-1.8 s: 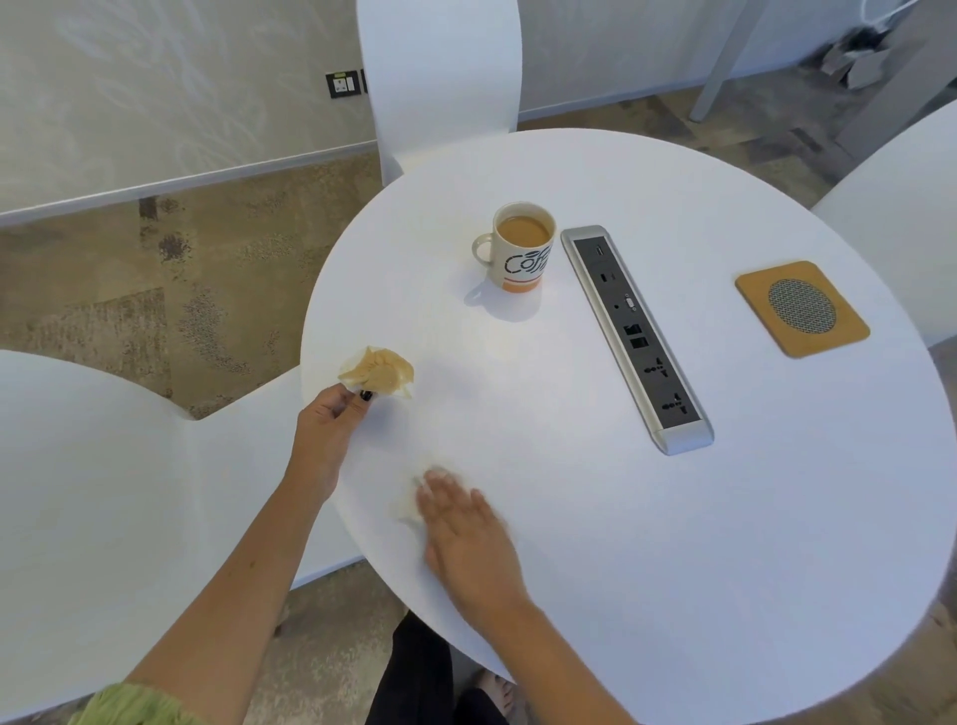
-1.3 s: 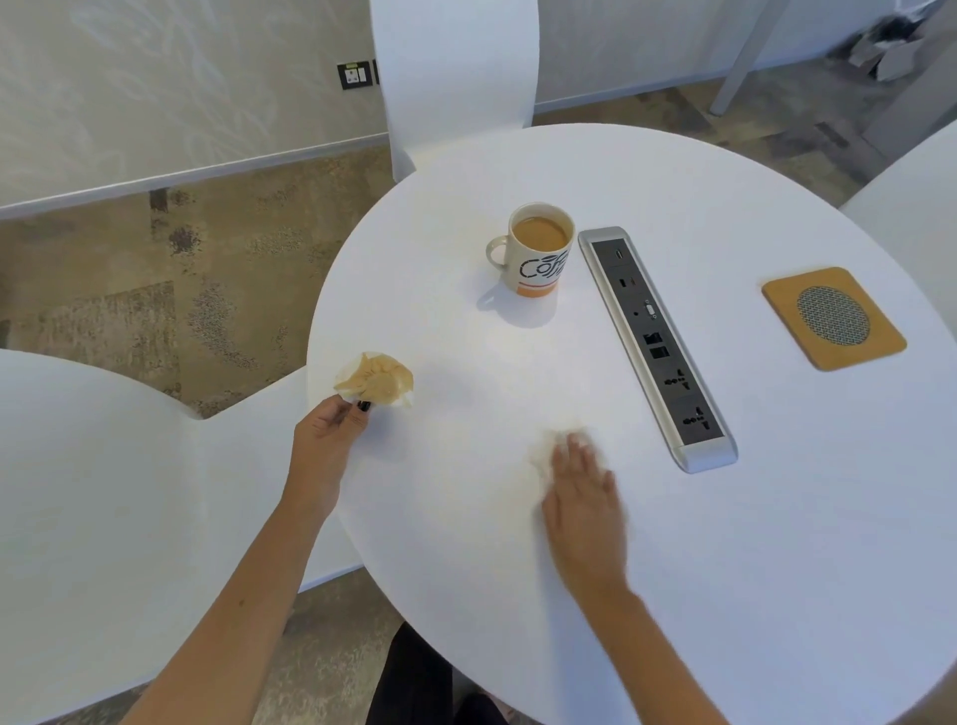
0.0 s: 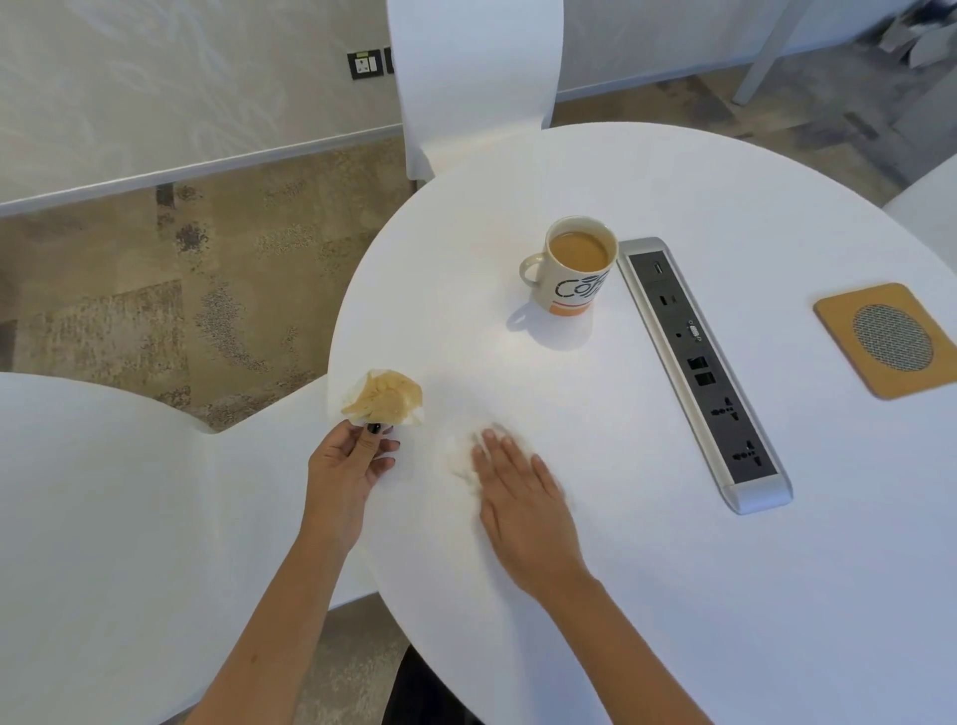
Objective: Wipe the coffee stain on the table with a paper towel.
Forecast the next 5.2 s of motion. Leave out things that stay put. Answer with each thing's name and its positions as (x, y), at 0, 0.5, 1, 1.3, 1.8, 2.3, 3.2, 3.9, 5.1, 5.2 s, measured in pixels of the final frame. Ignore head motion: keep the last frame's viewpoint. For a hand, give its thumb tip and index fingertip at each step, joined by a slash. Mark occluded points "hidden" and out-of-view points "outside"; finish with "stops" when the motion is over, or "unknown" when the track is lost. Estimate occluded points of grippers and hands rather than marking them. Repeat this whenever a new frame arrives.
brown-stained crumpled paper towel: (386, 398) (394, 403) (379, 398) (387, 400) (406, 412) (515, 465) hidden hidden hidden hidden
white paper towel: (476, 456) (591, 341) (437, 469) (639, 428) (463, 550) (613, 515) (791, 548) (848, 629) outside outside
left hand: (381, 429)/(385, 416) (387, 430)/(392, 420) (371, 431)/(378, 422) (377, 432)/(386, 425) (394, 441)/(400, 440) (503, 505)/(515, 494) (764, 577)/(746, 556) (723, 564)/(770, 532) outside outside
right hand: (491, 499)/(482, 452) (585, 368)/(594, 334) (457, 518)/(444, 470) (633, 468)/(638, 430) (478, 570)/(451, 540) (671, 509)/(645, 498) (829, 629)/(782, 569) (853, 610)/(879, 637) outside outside

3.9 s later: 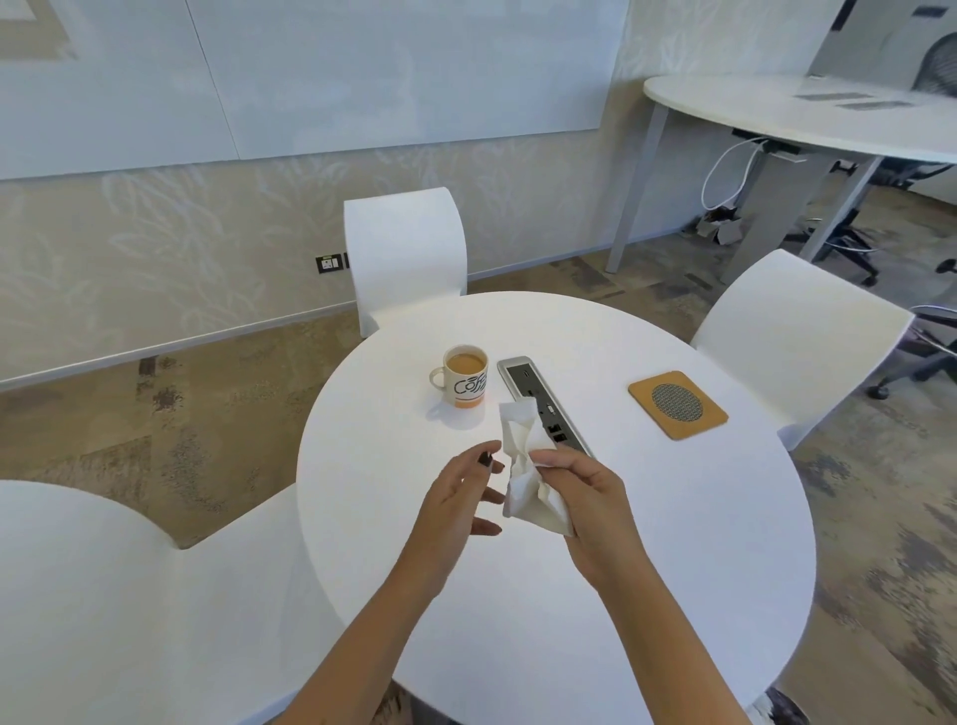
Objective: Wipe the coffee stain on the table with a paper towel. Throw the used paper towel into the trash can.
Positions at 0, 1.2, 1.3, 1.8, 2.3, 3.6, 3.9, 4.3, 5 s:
white paper towel: (528, 471) (578, 502) (581, 504) (567, 463) (587, 399) (923, 607) (947, 724) outside hidden
left hand: (484, 460)/(505, 446) (540, 510)/(583, 505) (554, 506)/(574, 483) (554, 472)/(559, 455) (574, 402)/(583, 379) (727, 545)/(744, 562) (753, 588)/(736, 583) (750, 614)/(735, 582) (745, 614)/(734, 577)
right hand: (537, 470)/(528, 463) (578, 511)/(560, 485) (585, 514)/(579, 487) (595, 478)/(590, 479) (602, 422)/(597, 420) (944, 634)/(953, 618) outside outside outside

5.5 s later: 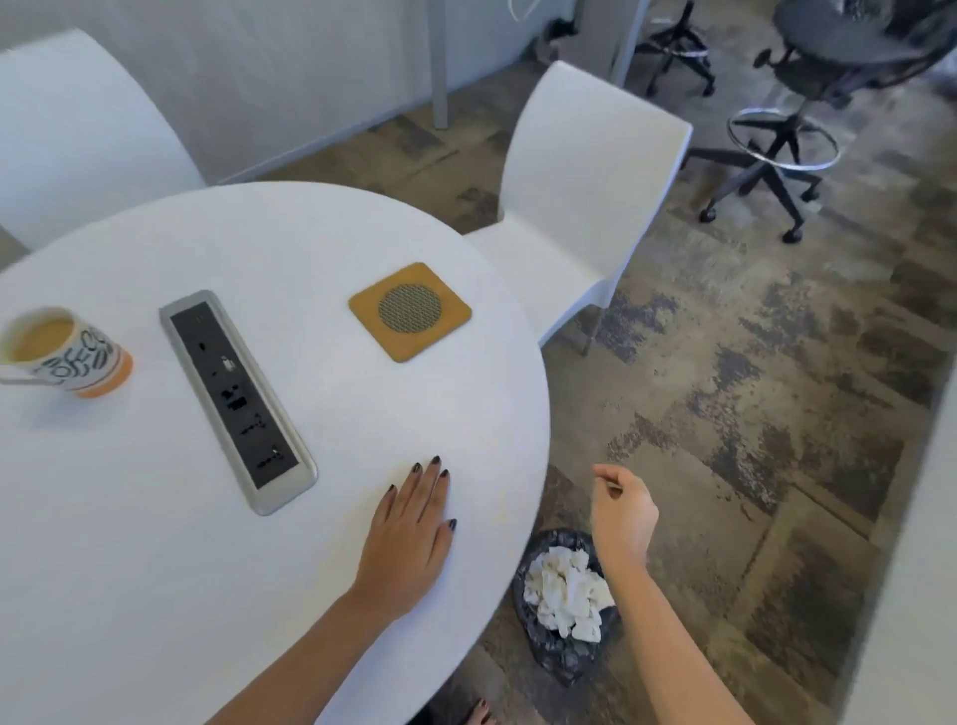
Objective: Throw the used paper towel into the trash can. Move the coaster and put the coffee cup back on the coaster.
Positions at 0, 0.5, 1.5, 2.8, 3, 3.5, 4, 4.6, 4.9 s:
square wooden coaster with mesh center: (410, 309) (410, 309) (401, 365) (51, 524) (46, 513) (64, 505) stops
white and orange coffee mug: (67, 353) (67, 353) (67, 353) (67, 353) (67, 353) (67, 353) (67, 353) (48, 349) (38, 355)
left hand: (448, 514)/(440, 481) (385, 383)/(381, 362) (364, 453)/(365, 450) outside outside outside outside outside outside
right hand: (608, 480)/(597, 468) (469, 346)/(477, 326) (454, 387)/(453, 375) (128, 542)/(132, 531) (121, 529)/(116, 520) (128, 529)/(139, 511) (9, 392)/(62, 306) (19, 378)/(22, 312) (8, 387)/(10, 320)

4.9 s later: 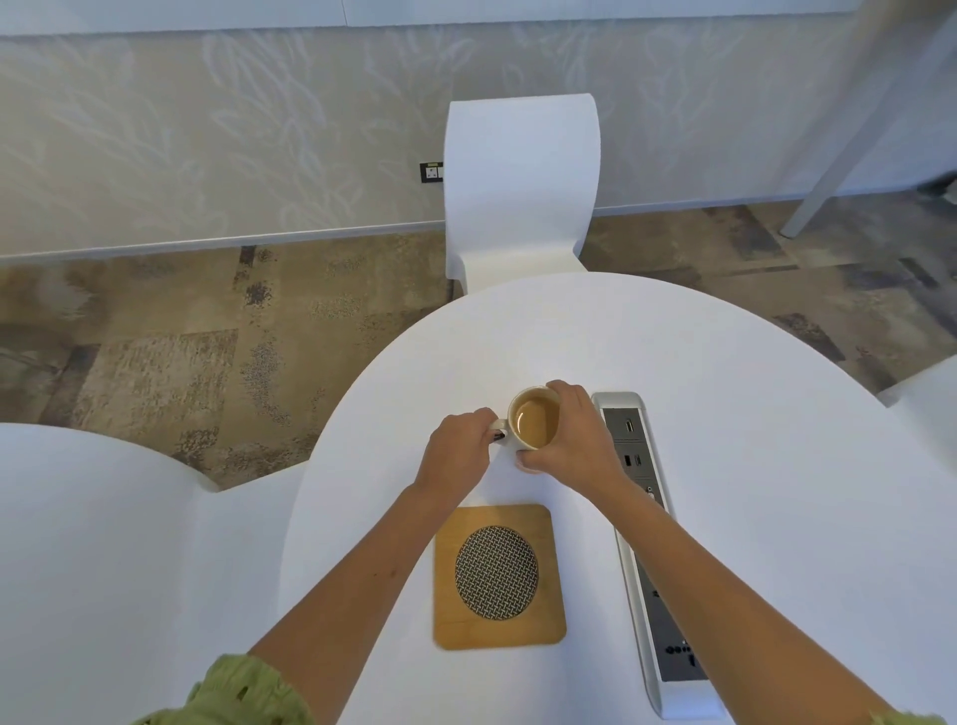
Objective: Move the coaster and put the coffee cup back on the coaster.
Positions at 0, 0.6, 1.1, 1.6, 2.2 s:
white and orange coffee mug: (534, 426) (507, 533) (488, 567) (490, 569) (492, 583)
left hand: (490, 423)/(489, 435) (454, 531)/(451, 546) (434, 569)/(434, 583) (434, 573)/(443, 574) (509, 716)/(524, 652)
right hand: (520, 457)/(541, 393) (480, 577)/(511, 491) (463, 612)/(495, 525) (470, 613)/(509, 511) outside/(675, 676)

